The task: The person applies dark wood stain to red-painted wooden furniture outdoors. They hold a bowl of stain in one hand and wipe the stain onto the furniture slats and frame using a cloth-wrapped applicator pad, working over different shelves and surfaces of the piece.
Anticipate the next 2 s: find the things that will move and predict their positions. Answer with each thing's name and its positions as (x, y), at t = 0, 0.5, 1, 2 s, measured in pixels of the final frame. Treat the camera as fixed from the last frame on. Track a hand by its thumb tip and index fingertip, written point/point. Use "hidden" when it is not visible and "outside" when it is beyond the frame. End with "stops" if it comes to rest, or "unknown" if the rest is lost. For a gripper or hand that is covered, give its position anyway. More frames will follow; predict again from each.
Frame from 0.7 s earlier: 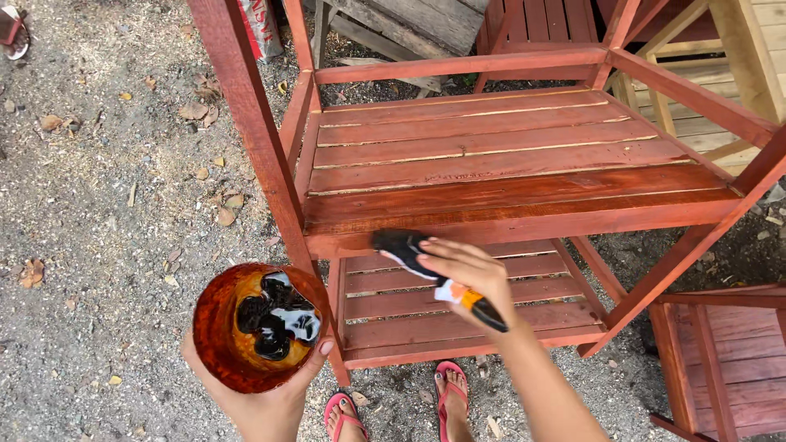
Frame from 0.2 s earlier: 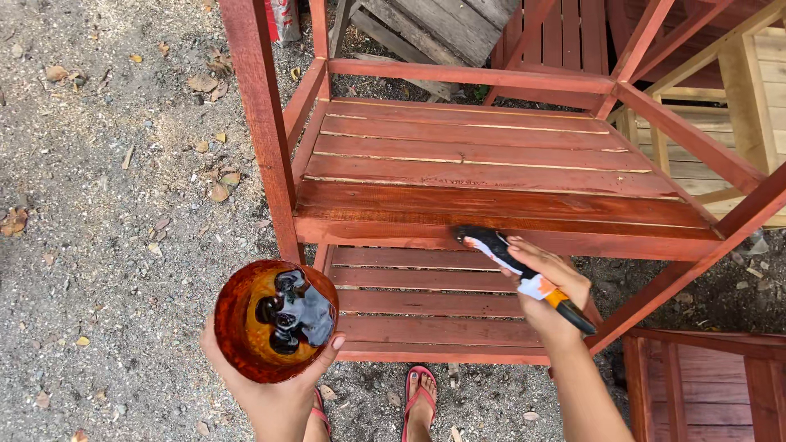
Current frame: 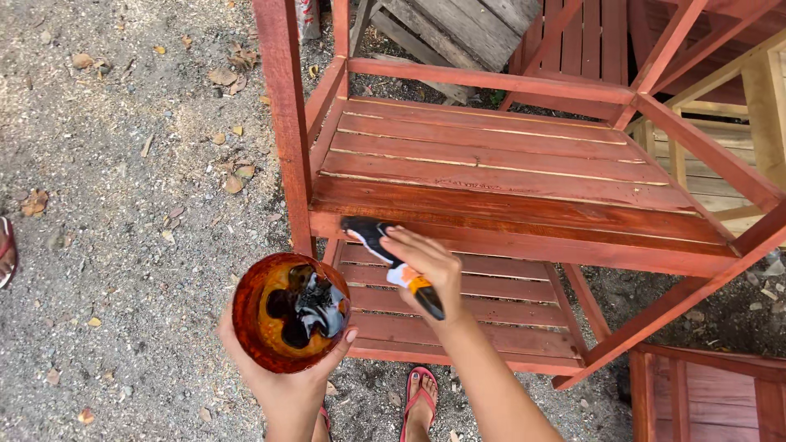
round plastic stain bowl: (291, 312) (252, 235) (181, 266) (217, 272)
black and orange brush applicator: (395, 265) (478, 278) (379, 258) (341, 268)
left hand: (353, 332)/(245, 295) (317, 257)/(203, 221) (259, 278)/(131, 255) (288, 287)/(159, 261)
right hand: (402, 275)/(390, 243) (474, 271)/(465, 245) (383, 259)/(364, 231) (350, 267)/(330, 250)

